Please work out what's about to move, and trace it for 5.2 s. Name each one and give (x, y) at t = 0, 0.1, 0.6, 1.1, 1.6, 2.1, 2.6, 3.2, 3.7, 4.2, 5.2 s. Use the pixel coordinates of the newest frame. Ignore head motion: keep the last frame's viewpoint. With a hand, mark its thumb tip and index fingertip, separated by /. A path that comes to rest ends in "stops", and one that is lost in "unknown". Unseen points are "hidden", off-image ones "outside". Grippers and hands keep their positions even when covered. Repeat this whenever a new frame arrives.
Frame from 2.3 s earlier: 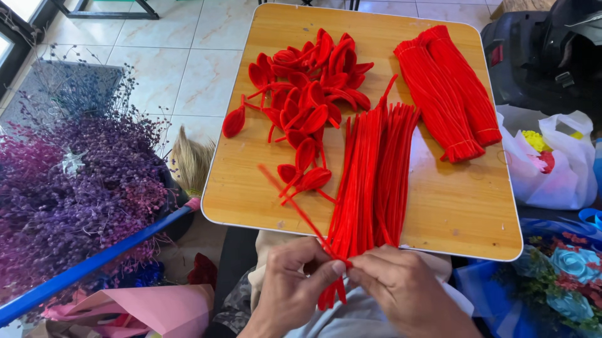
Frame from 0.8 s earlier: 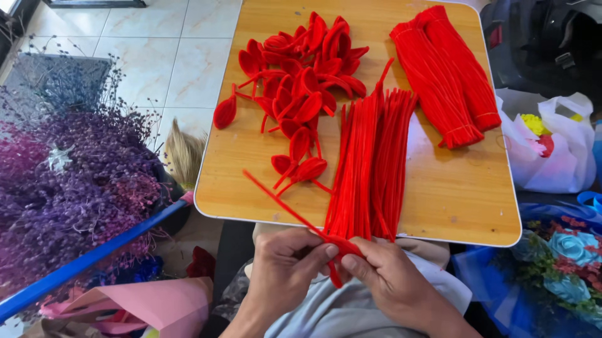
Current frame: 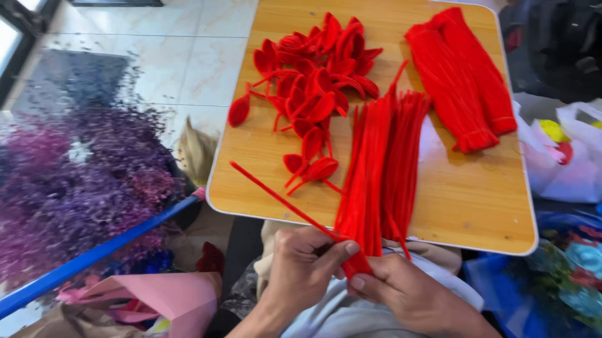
red pipe-cleaner petal with stem: (355, 262) (354, 259) (352, 260) (354, 249) (355, 254) (359, 259) (346, 260) (353, 273) (349, 270) (347, 269) (334, 256)
left hand: (354, 242)/(341, 270) (352, 237)/(338, 266) (350, 239)/(338, 264) (312, 240)/(321, 226) (347, 259)/(340, 258) (361, 268)/(357, 268) (331, 246)/(342, 264) (344, 278)/(342, 278) (347, 265)/(334, 280) (352, 264)/(332, 285) (336, 258)/(327, 271)
right hand: (350, 278)/(362, 295) (353, 273)/(363, 294) (349, 277)/(358, 300) (362, 264)/(380, 291) (362, 268)/(378, 295) (361, 270)/(369, 298) (363, 266)/(377, 291) (346, 284)/(373, 287) (384, 276)/(374, 244) (354, 276)/(349, 260) (395, 278)/(394, 274)

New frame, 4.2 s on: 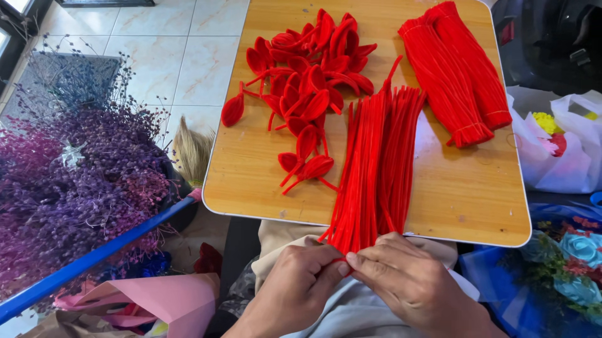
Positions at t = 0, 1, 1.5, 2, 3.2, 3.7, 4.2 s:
red pipe-cleaner petal with stem: (346, 268) (333, 255) (360, 293) (375, 305) (342, 246) (349, 255) (353, 266)
left hand: (351, 263)/(331, 284) (335, 257)/(326, 271) (353, 293)/(349, 299) (361, 300)/(348, 311) (334, 249)/(338, 240) (346, 254)/(333, 272) (349, 268)/(342, 278)
right hand: (353, 275)/(348, 259) (395, 276)/(393, 272) (360, 254)/(364, 256) (375, 277)/(371, 276) (352, 254)/(354, 254) (363, 247)/(359, 238) (359, 266)/(360, 265)

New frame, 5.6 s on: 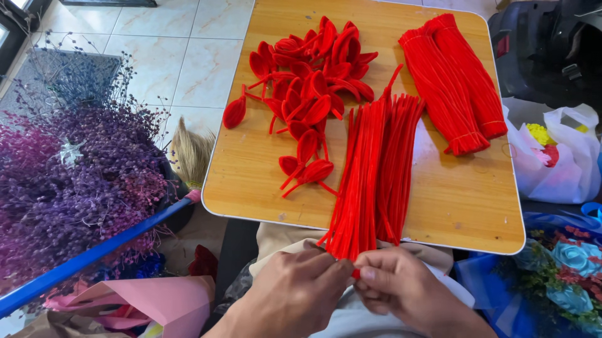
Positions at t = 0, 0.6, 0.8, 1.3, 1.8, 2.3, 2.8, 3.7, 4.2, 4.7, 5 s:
red pipe-cleaner petal with stem: (356, 273) (325, 244) (332, 247) (340, 250) (344, 249) (354, 241) (372, 249) (366, 250) (358, 252) (356, 258) (342, 242)
left hand: (340, 278)/(336, 284) (335, 248)/(325, 220) (335, 246)/(329, 223) (352, 249)/(350, 241) (355, 251)/(354, 243) (351, 247)/(357, 234) (363, 272)/(347, 285) (353, 269)/(338, 288) (336, 274)/(321, 294) (342, 275)/(325, 296) (335, 261)/(323, 287)
right hand: (358, 274)/(370, 294) (357, 261)/(355, 274) (342, 272)/(335, 271) (340, 271)/(329, 276) (347, 263)/(350, 288) (356, 259)/(362, 285) (369, 250)/(376, 246) (345, 265)/(337, 253) (383, 233)/(376, 238) (360, 249)/(362, 254) (359, 242)/(355, 253)

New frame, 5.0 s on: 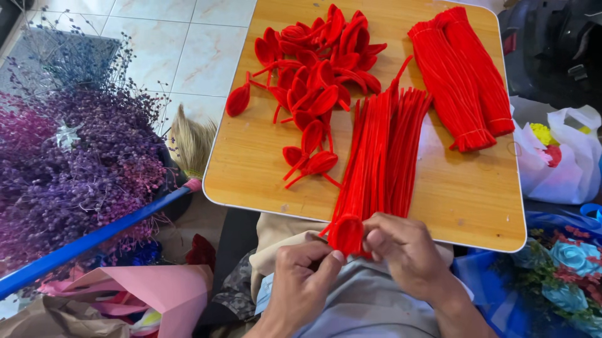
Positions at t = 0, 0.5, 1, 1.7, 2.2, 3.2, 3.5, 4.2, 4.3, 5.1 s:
red pipe-cleaner petal with stem: (347, 235) (343, 240) (351, 254) (349, 251) (357, 274) (344, 236) (357, 234) (347, 244) (350, 240) (335, 152)
left hand: (339, 253)/(327, 279) (343, 260)/(336, 285) (343, 255)/(322, 278) (341, 253)/(326, 272) (366, 262)/(365, 288) (350, 224)/(339, 246) (358, 218)/(361, 239) (352, 235)/(347, 249) (356, 244)/(350, 251) (330, 170)/(328, 149)
right hand: (365, 235)/(359, 246) (352, 252)/(348, 265) (355, 243)/(354, 239) (374, 232)/(353, 228) (370, 267)/(350, 248) (347, 252)/(345, 281) (358, 250)/(363, 283) (350, 261)/(356, 282) (348, 255)/(358, 281) (368, 187)/(380, 167)

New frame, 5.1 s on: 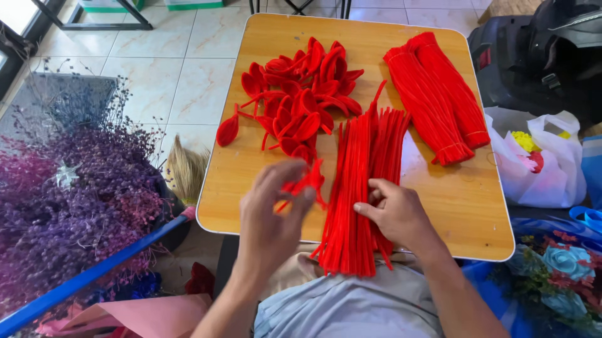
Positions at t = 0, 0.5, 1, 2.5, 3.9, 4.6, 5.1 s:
small bunch of red pipe cleaners: hidden (399, 189) (397, 199) (362, 242) (347, 282) (336, 255) (319, 256)
single red pipe cleaner: hidden hidden hidden (300, 274) (315, 271) (304, 269) (291, 264)
red pipe-cleaner petal: (302, 155) (302, 155) (286, 158) (283, 161) stops
red pipe-cleaner petal: (307, 183) (307, 183) (292, 176) (284, 180) stops
red pipe-cleaner petal: (279, 179) (279, 179) (265, 172) (258, 171) stops
left hand: (312, 192)/(309, 172) (343, 240)/(366, 219) (309, 205)/(318, 195) (288, 220)/(297, 212) (343, 249)/(347, 256) (316, 233)/(324, 236) (299, 234)/(310, 235)
right hand: (358, 204)/(368, 183) (393, 190)/(393, 179) (399, 213)/(393, 202) (426, 247)/(404, 242) (352, 272)/(350, 257) (362, 267)/(336, 287) (353, 297)/(336, 300)

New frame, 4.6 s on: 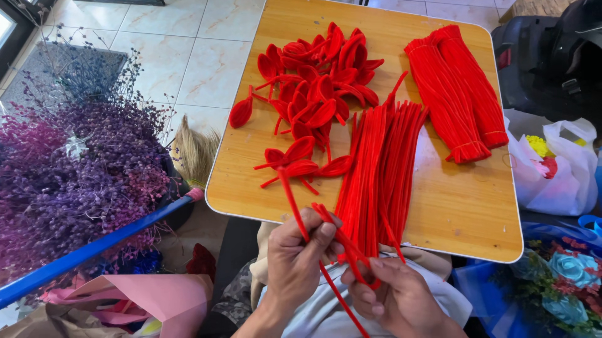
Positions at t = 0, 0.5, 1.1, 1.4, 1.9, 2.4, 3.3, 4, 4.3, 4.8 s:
small bunch of red pipe cleaners: (348, 247) (331, 246) (343, 240) (361, 259) (360, 244) (351, 254) (333, 237) hidden hidden hidden
single red pipe cleaner: (317, 258) (304, 252) (319, 256) (334, 259) (315, 248) (306, 242) (274, 220) (319, 229) (309, 231) (380, 252)
left hand: (331, 224)/(339, 227) (315, 223)/(324, 225) (348, 238)/(354, 238) (371, 267)/(339, 280) (356, 249)/(357, 258) (343, 231)/(348, 240) (306, 211)/(320, 211) (293, 211)/(312, 202) (274, 202)/(292, 210) (343, 230)/(350, 228)
right hand: (372, 261)/(345, 279) (361, 290)/(344, 292) (355, 276)/(339, 271) (362, 257)/(358, 242) (380, 239)/(374, 238) (354, 250)/(348, 248) (333, 278)/(316, 245) (349, 275)/(344, 276) (381, 283)/(372, 261) (412, 250)/(412, 239)

